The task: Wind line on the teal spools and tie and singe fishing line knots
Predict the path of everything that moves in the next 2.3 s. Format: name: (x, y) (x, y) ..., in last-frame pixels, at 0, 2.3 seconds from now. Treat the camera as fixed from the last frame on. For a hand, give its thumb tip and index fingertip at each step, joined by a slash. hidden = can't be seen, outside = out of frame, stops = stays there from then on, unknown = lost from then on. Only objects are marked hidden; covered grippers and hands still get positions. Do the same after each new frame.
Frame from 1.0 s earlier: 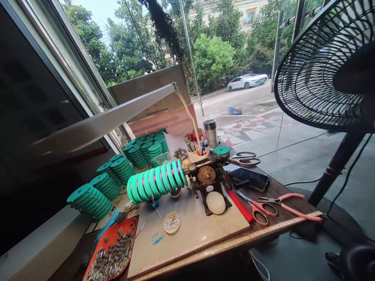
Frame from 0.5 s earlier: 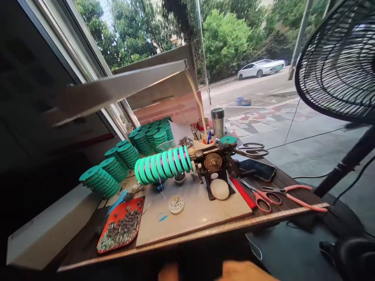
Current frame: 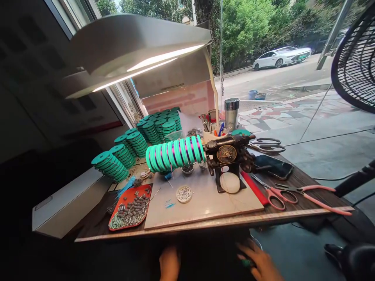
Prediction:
small teal lighter: (247, 264) (261, 265)
left hand: (180, 247)/(178, 247) (237, 257)/(236, 267)
right hand: (253, 262)/(234, 244) (237, 254)/(239, 265)

